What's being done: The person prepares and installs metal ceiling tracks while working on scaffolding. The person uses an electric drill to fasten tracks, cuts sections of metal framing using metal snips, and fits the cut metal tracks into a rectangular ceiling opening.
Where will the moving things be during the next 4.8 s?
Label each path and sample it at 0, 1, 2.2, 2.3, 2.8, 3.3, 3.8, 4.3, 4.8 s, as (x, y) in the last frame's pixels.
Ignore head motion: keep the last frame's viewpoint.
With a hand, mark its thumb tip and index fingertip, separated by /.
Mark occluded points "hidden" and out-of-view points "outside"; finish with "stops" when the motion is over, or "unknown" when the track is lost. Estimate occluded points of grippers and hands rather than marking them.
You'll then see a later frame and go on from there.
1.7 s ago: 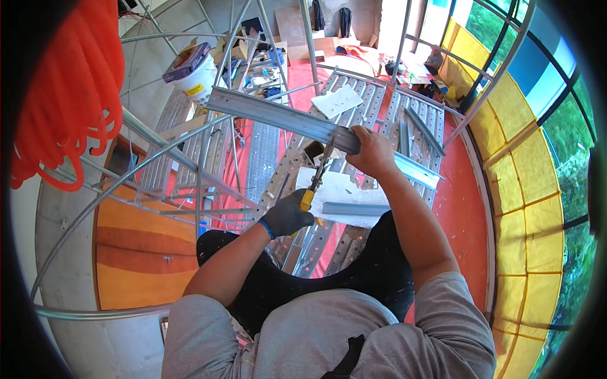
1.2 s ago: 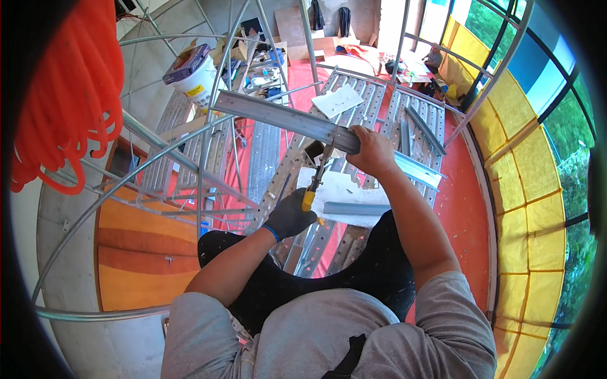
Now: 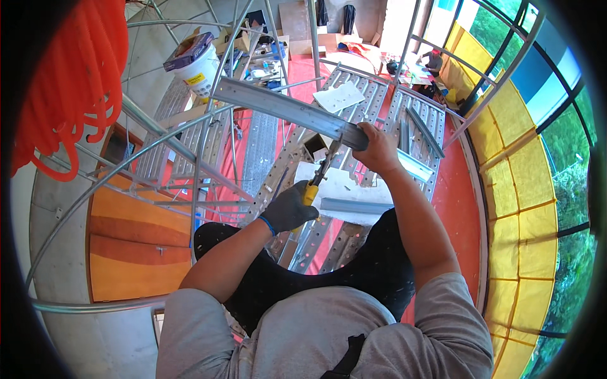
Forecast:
yellow-handled metal snips: (318, 178) (315, 178) (328, 181) (336, 186) (339, 198) (340, 200) (340, 194) (348, 194) (344, 209)
short metal track piece: (281, 106) (276, 112) (286, 140) (301, 151) (313, 173) (306, 166) (308, 165) (308, 169) (316, 148)
long metal track: (400, 159) (397, 164) (400, 169) (404, 169) (413, 178) (415, 181) (414, 182) (418, 184) (402, 183)
left hand: (316, 211)/(313, 186) (313, 205)/(309, 181) (331, 206)/(324, 200) (341, 209)/(336, 206) (349, 215)/(349, 218) (352, 222)/(352, 227) (352, 212)/(352, 218) (363, 212)/(362, 217) (348, 247)/(357, 229)
right hand: (356, 148)/(359, 123) (351, 153)/(354, 128) (354, 160)/(357, 140) (358, 163)/(360, 143) (367, 177)/(365, 162) (369, 178)/(365, 161) (368, 179)/(366, 163) (372, 184)/(370, 167) (371, 175)/(377, 156)

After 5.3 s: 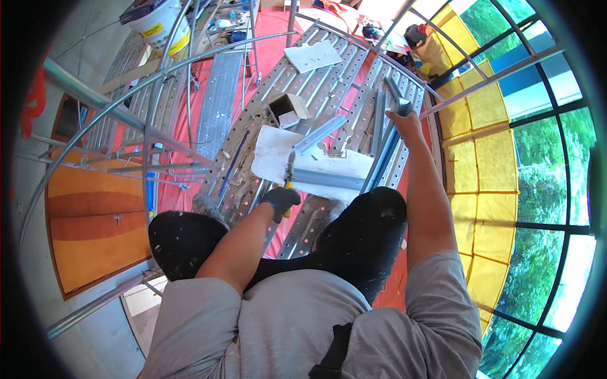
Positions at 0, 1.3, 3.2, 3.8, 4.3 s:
yellow-handled metal snips: (288, 182) (264, 165) (266, 189) stops
red cordless drill: hidden hidden (203, 284) (89, 184) (281, 174)
short metal track piece: (320, 135) (321, 125) (289, 142) (356, 172) (355, 159)
long metal track: (387, 152) (364, 161) (364, 161) hidden hidden
left hand: (291, 214)/(297, 201) (275, 188)/(248, 182) (221, 285)/(215, 278) (109, 200)/(114, 179) (290, 199)/(284, 176)
right hand: (386, 112)/(399, 111) (316, 143)/(312, 133) (324, 122)/(352, 103) (328, 115)/(342, 110) (329, 114)/(331, 110)

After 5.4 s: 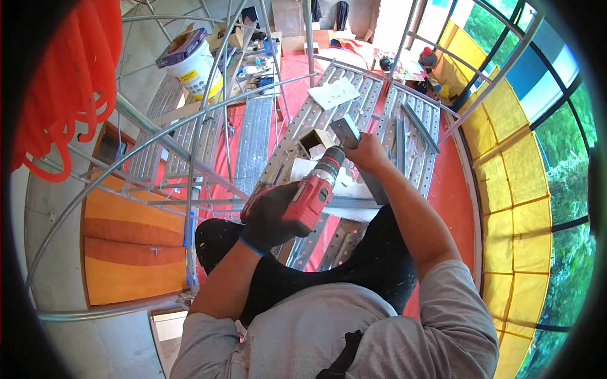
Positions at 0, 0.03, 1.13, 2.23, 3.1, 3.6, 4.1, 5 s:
red cordless drill: (307, 197) (307, 198) (306, 194) (301, 184) (141, 215) (218, 289) (240, 301) (230, 308)
short metal track piece: (360, 159) (360, 159) (364, 159) (364, 155) (353, 131) (380, 157) (368, 162) (364, 158)
left hand: (315, 215)/(311, 181) (313, 215)/(310, 183) (310, 213)/(307, 191) (310, 207)/(305, 188) (152, 209)/(146, 199) (229, 284)/(229, 284) (253, 299)/(250, 302) (182, 240)/(175, 238)
right hand: (343, 145)/(354, 144) (343, 146)/(354, 145) (346, 148)/(359, 143) (346, 146)/(360, 141) (340, 141)/(357, 139) (351, 155)/(371, 141) (348, 151)/(358, 150) (368, 114)/(355, 127)

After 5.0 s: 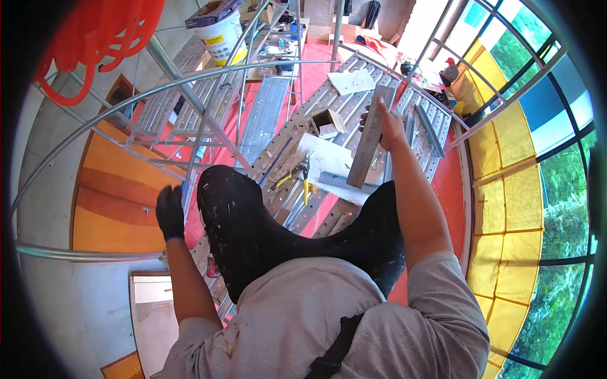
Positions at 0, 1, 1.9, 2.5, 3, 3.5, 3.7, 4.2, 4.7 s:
short metal track piece: (371, 137) (344, 132) (332, 120) (341, 149) outside hidden hidden hidden hidden
left hand: (178, 188)/(171, 186) (322, 145)/(319, 140) (291, 141)/(293, 132) (289, 164)/(291, 156) (285, 22)/(289, 4) unknown
right hand: (382, 96)/(368, 107) (373, 100)/(363, 105) (361, 100)/(355, 107) (353, 136)/(354, 146) outside unknown

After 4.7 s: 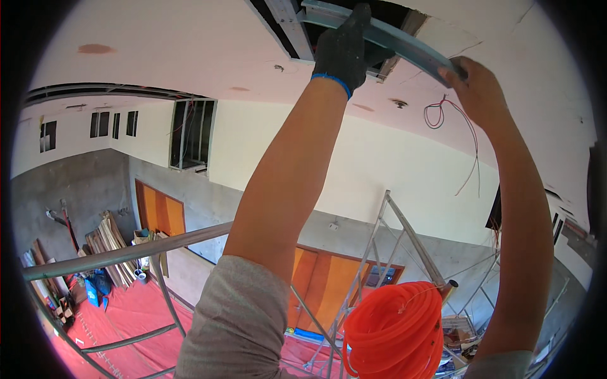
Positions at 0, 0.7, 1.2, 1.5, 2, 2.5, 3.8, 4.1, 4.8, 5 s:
short metal track piece: (387, 36) (376, 14) (373, 14) (374, 15) (373, 14) (383, 9) (385, 10) (384, 10) (386, 34) (429, 93)
left hand: (399, 43)/(370, 9) outside/(360, 4) (372, 26)/outside (379, 26)/(350, 4) (370, 27)/outside outside outside/(350, 4) outside/(352, 3) (378, 34)/(364, 15) (424, 91)/(418, 73)
right hand: (442, 69)/(450, 72) (444, 37)/(468, 37) (429, 30)/(462, 38) (422, 27)/(463, 41) (421, 28)/(461, 37) (420, 21)/(464, 31) (424, 22)/(468, 34) (423, 23)/(465, 35) (445, 49)/(478, 51) (487, 120)/(509, 116)

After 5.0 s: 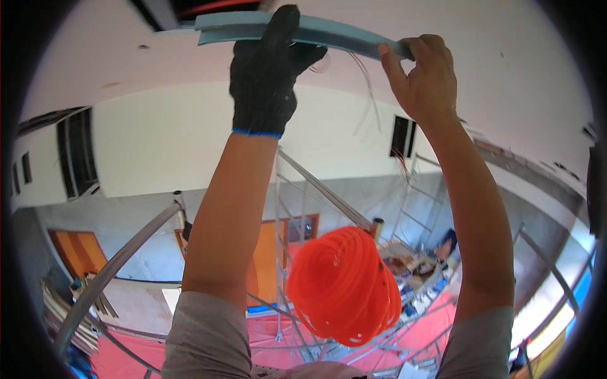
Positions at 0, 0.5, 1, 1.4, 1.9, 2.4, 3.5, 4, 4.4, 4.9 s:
short metal track piece: (308, 31) (437, 239) (423, 354) outside outside outside outside outside outside outside
left hand: (301, 28)/(294, 11) (446, 232)/(440, 227) (429, 345)/(419, 337) outside/(345, 375) outside outside outside outside outside outside
right hand: (381, 51)/(406, 47) (461, 277)/(459, 275) (420, 373)/(406, 371) outside outside outside outside outside outside outside

